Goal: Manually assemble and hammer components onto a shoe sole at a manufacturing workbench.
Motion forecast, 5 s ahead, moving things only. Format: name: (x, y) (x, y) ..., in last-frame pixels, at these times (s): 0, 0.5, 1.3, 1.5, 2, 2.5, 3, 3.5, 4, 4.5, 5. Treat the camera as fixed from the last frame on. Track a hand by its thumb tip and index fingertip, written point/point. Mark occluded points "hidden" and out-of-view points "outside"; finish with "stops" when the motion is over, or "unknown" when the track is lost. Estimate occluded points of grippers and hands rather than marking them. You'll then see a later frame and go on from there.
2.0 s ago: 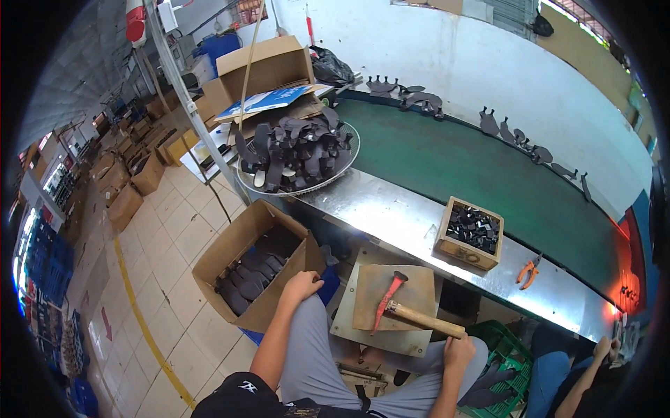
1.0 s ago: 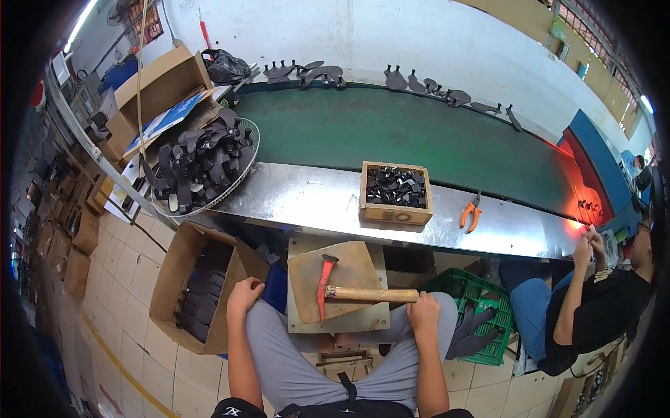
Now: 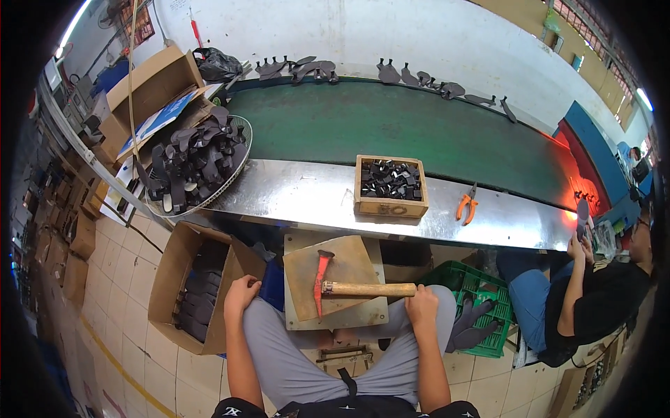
red-headed hammer with wooden handle: (351, 289) (351, 289) (351, 289) (351, 289) (351, 289) (351, 289) (351, 289) (351, 289) (351, 289) (421, 310) (462, 326)
dark high-heeled shoe sole: hidden hidden hidden (581, 211) (581, 211) (581, 211) (581, 211) (516, 211) (262, 334) (333, 297) (337, 290)
left hand: (259, 283)/(255, 280) (259, 283)/(255, 280) (258, 283)/(254, 279) (259, 283)/(254, 280) (258, 283)/(254, 280) (258, 283)/(254, 280) (257, 284)/(253, 281) (248, 271)/(246, 261) (305, 292)/(295, 273) (330, 245)/(327, 234) (361, 175)/(361, 170)
right hand: (407, 296)/(413, 294) (406, 296)/(413, 294) (407, 296)/(413, 292) (407, 297)/(413, 293) (407, 297)/(413, 293) (407, 298)/(413, 293) (497, 253)/(496, 253) (512, 216)/(512, 212) (342, 333)/(328, 296) (417, 323)/(425, 301) (440, 322)/(431, 316)

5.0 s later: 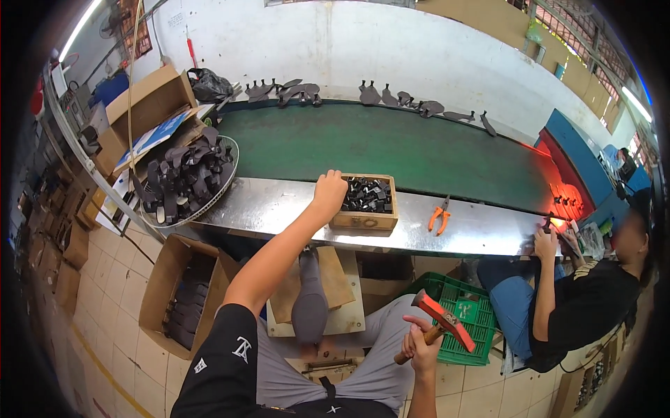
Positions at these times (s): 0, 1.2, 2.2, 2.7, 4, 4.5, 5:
red-headed hammer with wooden handle: (435, 330) (426, 322) (381, 275) (324, 255) (323, 267) (328, 259) (334, 260)
dark high-heeled shoe sole: (310, 296) (310, 296) (309, 296) (319, 307) (319, 307) (322, 308) (322, 319)
small black heel tip: hidden hidden (335, 284) (307, 259) (310, 259) (314, 261) (316, 278)
left hand: (339, 191)/(339, 187) (339, 197)/(338, 192) (313, 260)/(306, 248) (309, 266)/(307, 253) (313, 269)/(313, 257) (317, 279)/(290, 236) (313, 288)/(315, 278)
right hand: (413, 326)/(404, 320) (406, 317)/(397, 310) (340, 288)/(342, 282) (320, 263)/(318, 252) (325, 285)/(324, 260) (332, 281)/(330, 258) (333, 278)/(332, 251)

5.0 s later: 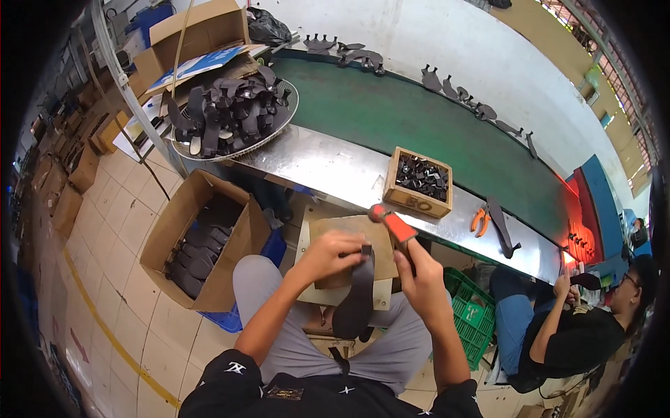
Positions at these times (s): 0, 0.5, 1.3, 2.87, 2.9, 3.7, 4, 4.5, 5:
red-headed hammer with wooden handle: (401, 236) (375, 267) stops
dark high-heeled shoe sole: (358, 293) (363, 368) (356, 417) (423, 350) (428, 341) hidden hidden (480, 323) (480, 323)
small black heel tip: (366, 249) (376, 324) (403, 396) hidden hidden hidden hidden hidden hidden
stack of dark high-heeled shoe soles: (500, 226) (500, 226) (500, 226) (500, 226) (500, 226) (501, 223) (532, 224) (334, 181) (258, 60)
left hand: (362, 259)/(364, 248) (373, 342)/(364, 344) (379, 408)/(386, 413) (402, 341)/(409, 308) (398, 337)/(405, 302) (391, 323)/(394, 301) (391, 323)/(395, 305) (364, 198)/(359, 171) (266, 56)/(264, 58)
right hand: (397, 255)/(405, 228) (386, 309)/(356, 311) (400, 402)/(393, 384) (472, 348)/(482, 336) (486, 343)/(494, 334) (506, 238)/(512, 236) (531, 230)/(537, 234) (369, 273)/(377, 248) (428, 306)/(428, 302)

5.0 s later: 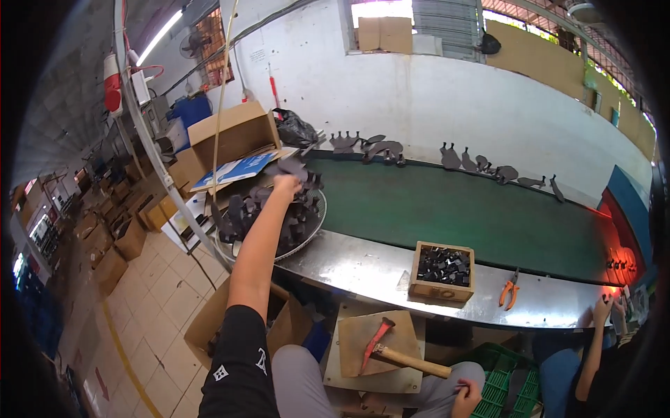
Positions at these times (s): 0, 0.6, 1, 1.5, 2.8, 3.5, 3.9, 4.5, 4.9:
stack of dark high-heeled shoe soles: (292, 170) (308, 184) stops
left hand: (299, 167)/(297, 168) (333, 258)/(340, 255) (332, 314)/(330, 309) (338, 346)/(337, 339) stops
right hand: (463, 385)/(464, 382) (470, 384)/(467, 385) (479, 360)/(471, 370) (456, 363)/(463, 364) stops

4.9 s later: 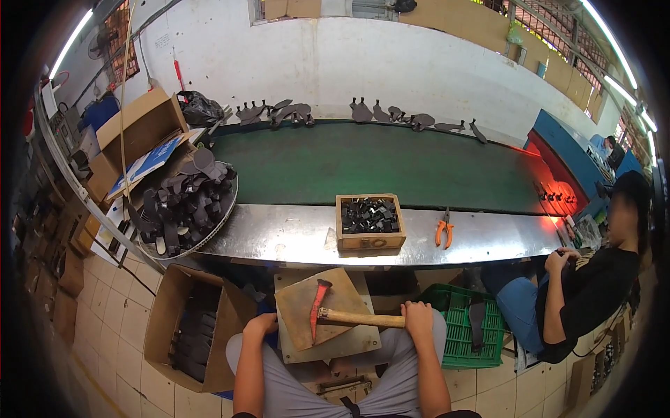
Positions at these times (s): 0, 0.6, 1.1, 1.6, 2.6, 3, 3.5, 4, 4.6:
dark high-heeled shoe sole: hidden hidden hidden hidden hidden (472, 230) (470, 229) (349, 309) (185, 175)
left hand: (279, 325)/(279, 318) (278, 325)/(278, 318) (280, 324)/(279, 318) (280, 324)/(280, 318) (279, 324)/(280, 318) (281, 325)/(281, 317) (244, 286)/(242, 278) (346, 306)/(345, 274) (185, 148)/(162, 134)
right hand: (402, 305)/(408, 309) (402, 306)/(408, 309) (402, 306)/(408, 309) (402, 306)/(408, 309) (403, 306)/(409, 309) (427, 290)/(426, 294) (481, 239)/(485, 239) (382, 297)/(361, 305) (441, 317)/(439, 314)

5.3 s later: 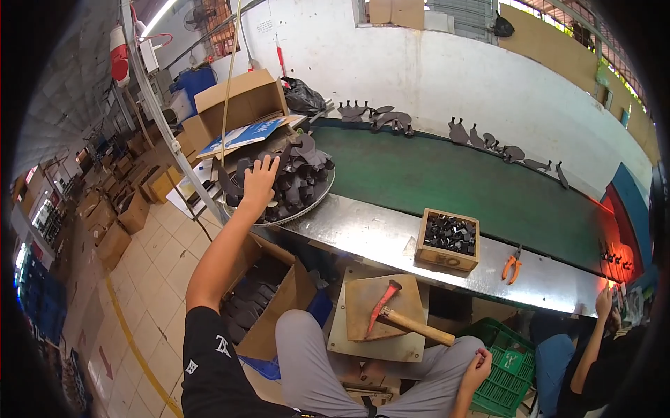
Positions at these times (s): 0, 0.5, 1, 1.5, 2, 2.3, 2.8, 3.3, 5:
dark high-heeled shoe sole: (283, 167) (289, 203) (286, 207) stops
left hand: (266, 192)/(274, 160) (264, 222)/(276, 197) (303, 229)/(307, 210) (385, 270)/(391, 260) (387, 278)/(386, 275) stops

